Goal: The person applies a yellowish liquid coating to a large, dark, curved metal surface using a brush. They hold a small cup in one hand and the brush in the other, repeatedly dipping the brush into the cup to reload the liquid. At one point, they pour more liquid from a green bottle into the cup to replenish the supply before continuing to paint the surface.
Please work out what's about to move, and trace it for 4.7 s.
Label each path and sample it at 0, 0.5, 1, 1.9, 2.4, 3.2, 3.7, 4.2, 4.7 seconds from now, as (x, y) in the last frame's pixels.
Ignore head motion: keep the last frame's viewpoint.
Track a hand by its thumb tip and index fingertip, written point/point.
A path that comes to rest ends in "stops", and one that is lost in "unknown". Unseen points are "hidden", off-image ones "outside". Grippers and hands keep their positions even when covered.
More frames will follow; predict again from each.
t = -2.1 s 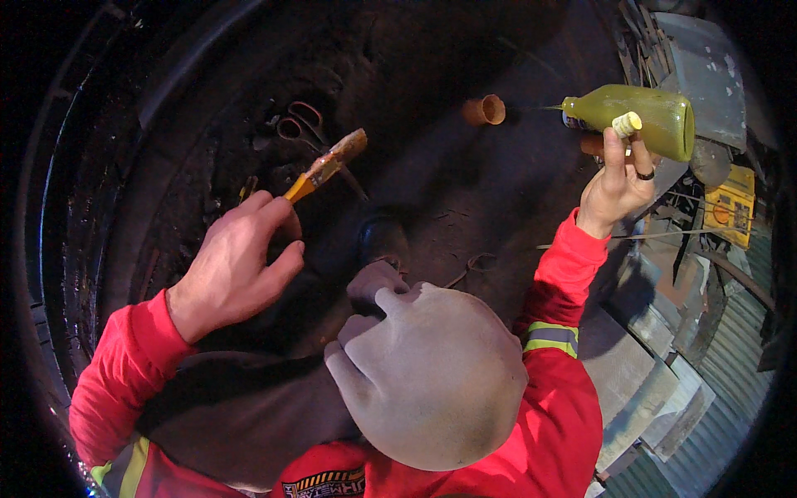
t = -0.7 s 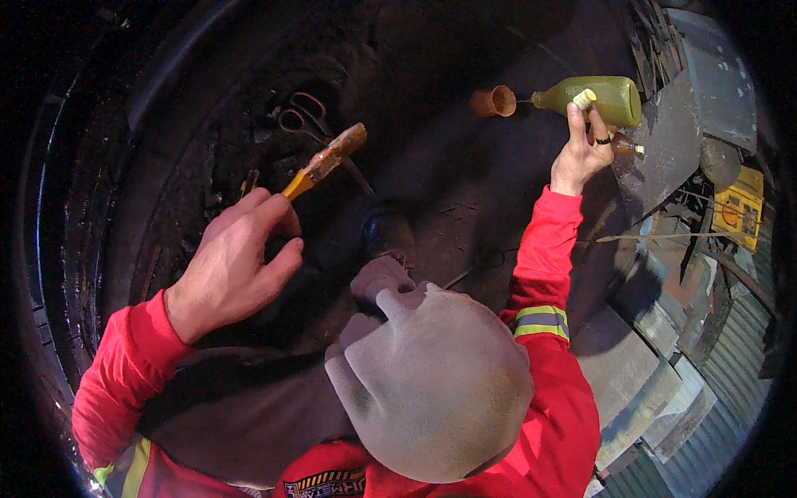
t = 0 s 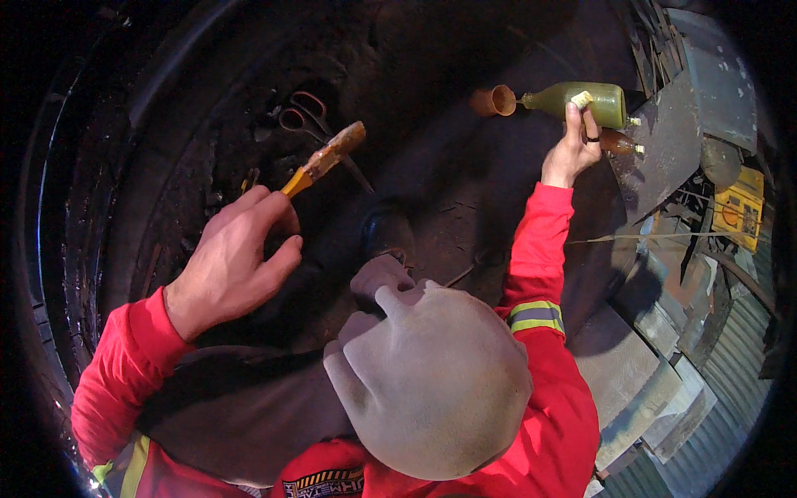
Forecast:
green bottle: (578, 105) (575, 105) (575, 105) (572, 105) (569, 104) (567, 102) (565, 100) (562, 100) (554, 96)
pale bottle stopper: (582, 100) (580, 100) (578, 100) (574, 100) (573, 99) (572, 96) (569, 95) (564, 93) (548, 90)
right hand: (571, 105)/(580, 100) (569, 105)/(578, 100) (569, 105)/(579, 100) (565, 105)/(576, 101) (562, 104)/(570, 100) (562, 103)/(572, 97) (559, 102)/(569, 95) (552, 100)/(564, 94) (540, 95)/(547, 92)

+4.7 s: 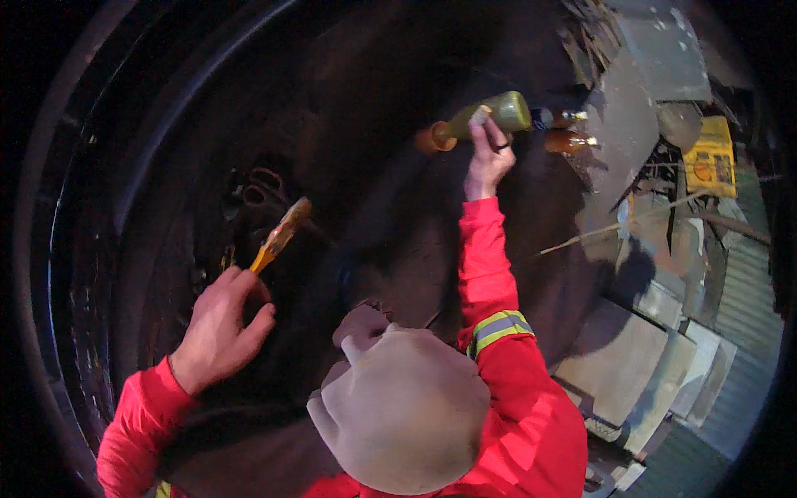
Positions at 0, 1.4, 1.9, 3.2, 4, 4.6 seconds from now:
yellow-handled paintbrush: (269, 250) (266, 251) (265, 243) (413, 36) (344, 68) (351, 70)
green bottle: (488, 118) (482, 123) (529, 137) (475, 146) (396, 139) (412, 142)
pale bottle stopper: (481, 115) (503, 117) (560, 157) (537, 150) (569, 166) (561, 156)
left hand: (267, 311)/(258, 300) (266, 311)/(256, 303) (263, 305)/(255, 293) (425, 155)/(456, 67) (363, 173)/(352, 110) (355, 178)/(347, 111)
right hand: (473, 122)/(481, 116) (498, 122)/(501, 118) (567, 159)/(556, 150) (552, 169)/(474, 115) (573, 195)/(601, 155) (590, 178)/(583, 142)

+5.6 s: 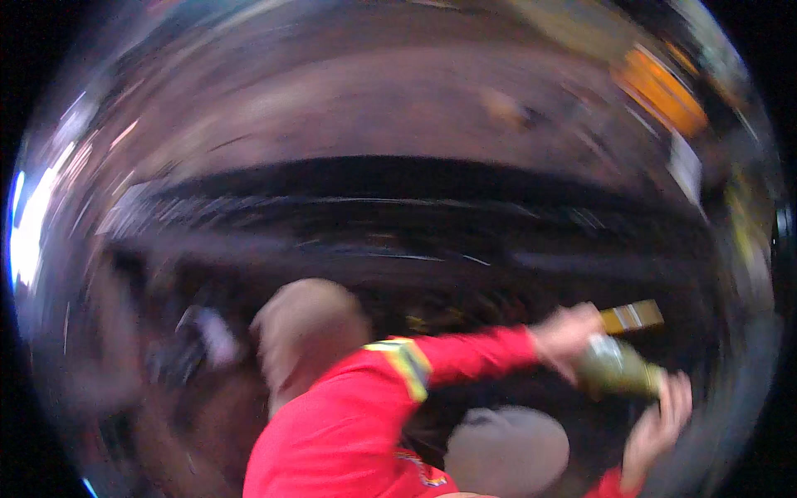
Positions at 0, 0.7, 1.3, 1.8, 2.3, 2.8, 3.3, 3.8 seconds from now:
yellow-handled paintbrush: (610, 321) (527, 210) (565, 277) (518, 290) (502, 297) stops
green bottle: (616, 369) (562, 250) (570, 317) (646, 308) (642, 289) stops
pale bottle stopper: (663, 382) (614, 245) (607, 317) (621, 310) (618, 290) (617, 279) (620, 282) (619, 287)
left hand: (565, 367)/(588, 327) (521, 282)/(526, 233) (544, 341)/(556, 304) (505, 336)/(514, 308) (497, 338)/(507, 316) stops
right hand: (657, 396)/(659, 369) (628, 285)/(639, 251) (569, 336)/(573, 320) (643, 305)/(650, 309) (642, 279)/(645, 293) (643, 273)/(650, 276) (647, 271)/(658, 280) (643, 276)/(651, 288)

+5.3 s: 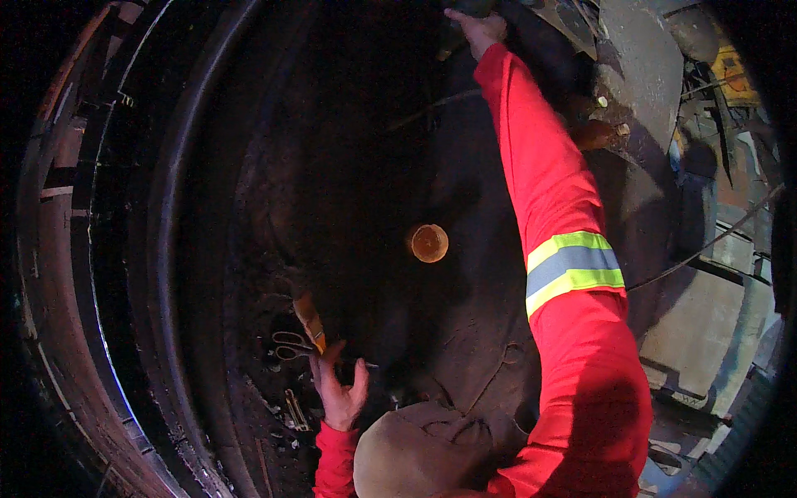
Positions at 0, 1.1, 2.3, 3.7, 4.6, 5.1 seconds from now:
yellow-handled paintbrush: (316, 334) (320, 329) (326, 332) (315, 321) (295, 343) (315, 335)
small orange cup: (427, 243) (427, 243) (427, 243) (427, 243) (428, 232) (439, 227)
small dark labeled can: hidden (554, 135) (511, 46) hidden (506, 90) (506, 90)
left hand: (358, 363)/(338, 344) (359, 362)/(342, 346) (365, 364)/(349, 346) (356, 355)/(346, 349) (342, 374)/(329, 369) (359, 367)/(346, 359)
right hand: (448, 9)/(469, 1) (555, 139)/(534, 136) (481, 49)/(514, 40) (485, 215)/(502, 185) (408, 234)/(436, 221) (424, 224)/(452, 211)

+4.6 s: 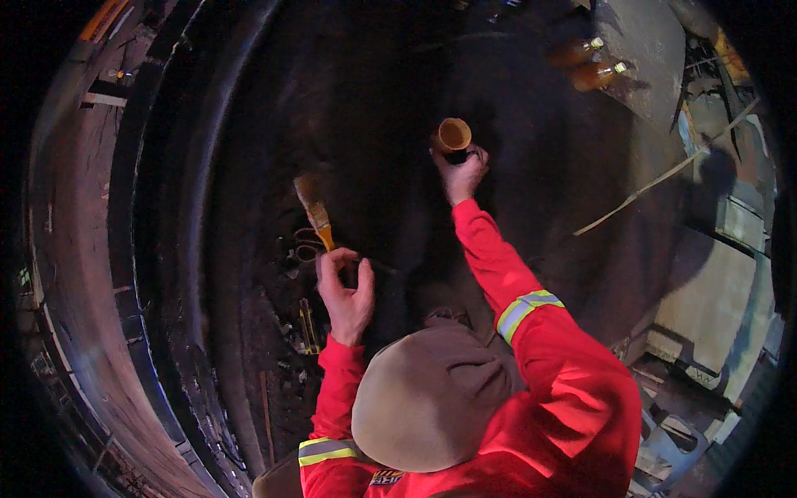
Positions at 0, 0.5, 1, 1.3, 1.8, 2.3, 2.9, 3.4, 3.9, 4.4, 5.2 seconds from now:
yellow-handled paintbrush: (321, 225) (342, 217) (293, 236) hidden hidden hidden hidden outside outside outside outside
small orange cup: (452, 138) (463, 134) (548, 110) hidden hidden hidden hidden hidden outside outside outside
left hand: (365, 262)/(352, 256) (383, 254)/(370, 242) (331, 278)/(293, 262) unknown
right hand: (433, 153)/(459, 143) (448, 144)/(474, 134) (520, 115)/(542, 98) unknown

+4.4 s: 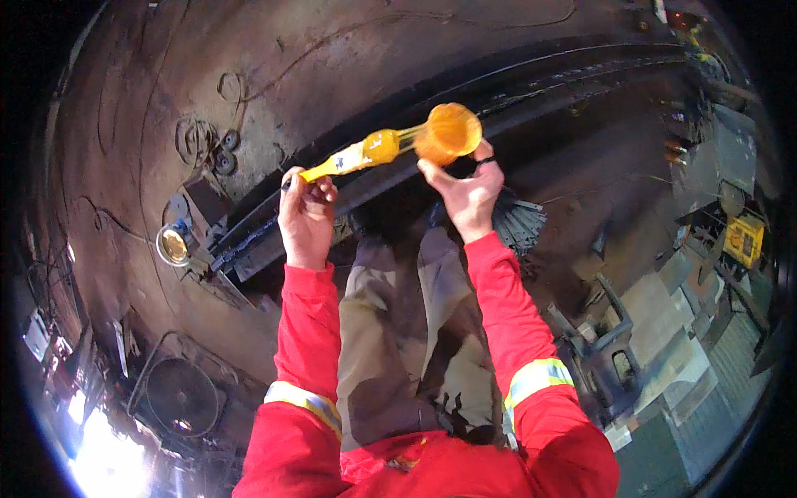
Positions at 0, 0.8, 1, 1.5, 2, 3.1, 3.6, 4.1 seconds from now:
yellow-handled paintbrush: (336, 164) (325, 191) (334, 191) (332, 189) (357, 179) (364, 173) (385, 160) (391, 152)
small orange cup: (448, 134) (476, 117) (474, 121) (483, 133) (487, 137) (525, 152) (534, 151) (532, 154)
left hand: (289, 182)/(299, 169) (315, 210)/(311, 204) (319, 218)/(324, 200) (316, 213)/(320, 197) (341, 205)/(345, 192) (355, 190)/(356, 179) (377, 179)/(380, 169) (376, 175)/(381, 163)
right hand: (422, 163)/(451, 136) (450, 140)/(470, 118) (448, 143)/(470, 120) (458, 151)/(477, 130) (464, 157)/(482, 136) (502, 171)/(519, 150) (512, 166)/(528, 150) (509, 169)/(527, 151)

